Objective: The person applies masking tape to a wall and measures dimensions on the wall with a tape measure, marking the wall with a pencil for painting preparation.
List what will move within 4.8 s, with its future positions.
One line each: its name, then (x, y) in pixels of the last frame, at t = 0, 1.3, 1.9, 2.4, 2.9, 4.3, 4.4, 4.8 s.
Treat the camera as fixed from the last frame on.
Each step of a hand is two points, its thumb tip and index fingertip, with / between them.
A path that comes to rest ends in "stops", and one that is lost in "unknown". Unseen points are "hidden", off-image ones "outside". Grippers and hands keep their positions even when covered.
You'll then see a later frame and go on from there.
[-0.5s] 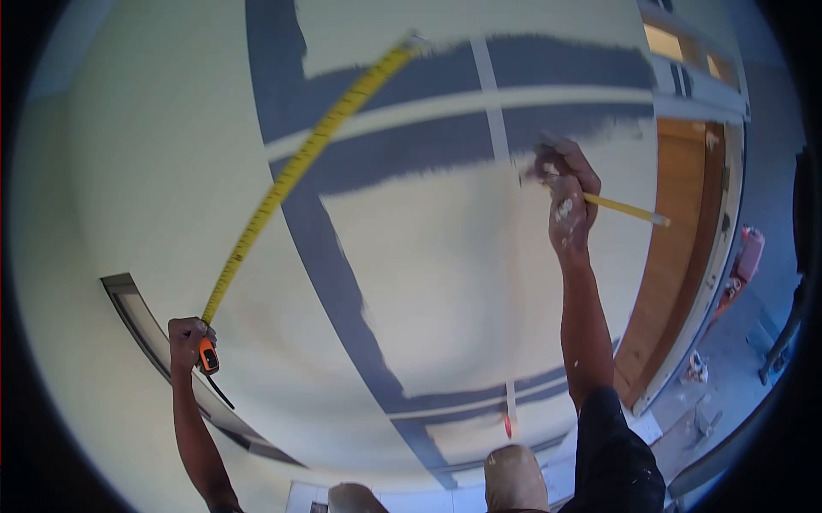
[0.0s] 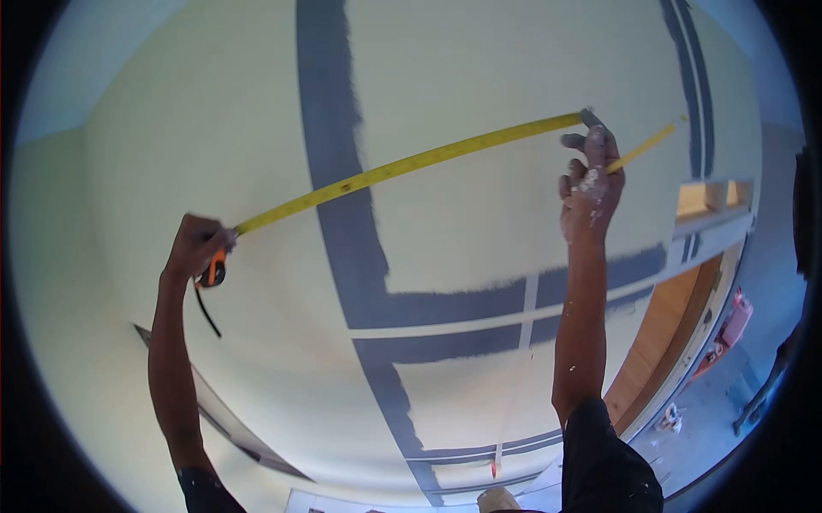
orange and black tape measure with yellow blade: (213, 268) (205, 31) (203, 41) (198, 40) (197, 44) (200, 13) (204, 2) outside
yellow pencil: (632, 154) outside outside outside outside outside outside outside
left hand: (229, 231)/(225, 248) (255, 10)/(233, 31) (249, 16)/(229, 38) (243, 21)/(222, 42) (237, 22)/(214, 44) stops
right hand: (601, 127)/(593, 114) outside outside outside outside outside outside outside

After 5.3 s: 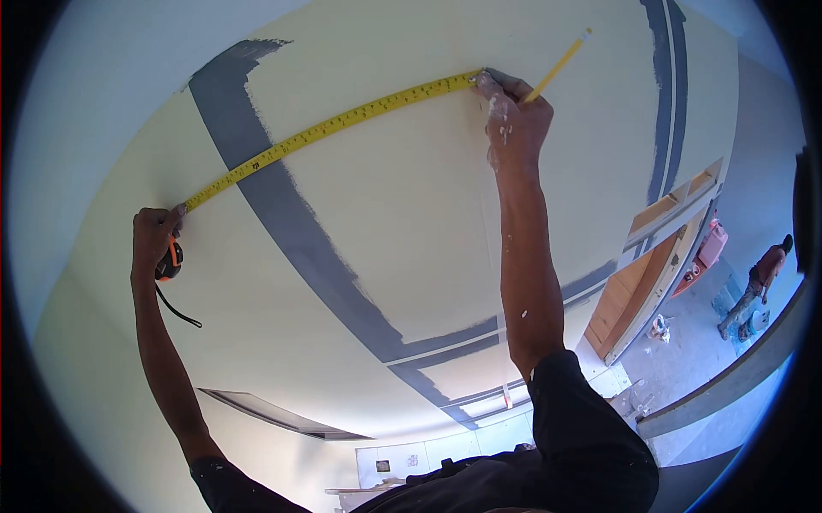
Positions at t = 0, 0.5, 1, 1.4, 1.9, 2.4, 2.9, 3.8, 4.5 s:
orange and black tape measure with yellow blade: (168, 260) (182, 303) (293, 461) (325, 487) (331, 478) (316, 441) (308, 391) (299, 375) (287, 378)
yellow pencil: (552, 73) (600, 156) (564, 104) (565, 99) (575, 95) (551, 323) (559, 306) (555, 284) (543, 295)
left hand: (179, 204)/(173, 230) (178, 269)/(181, 285) (267, 444)/(284, 451) (299, 471)/(316, 476) (301, 464)/(320, 469) (316, 420)/(317, 429) (329, 363)/(325, 369) (320, 347)/(316, 350) (306, 348)/(296, 359)
right hand: (484, 78)/(485, 78) (592, 114)/(551, 100) (510, 82)/(502, 79) (506, 83)/(499, 80) (519, 83)/(509, 83) (535, 314)/(524, 289) (546, 294)/(555, 277) (524, 278)/(531, 273) (505, 285)/(508, 283)

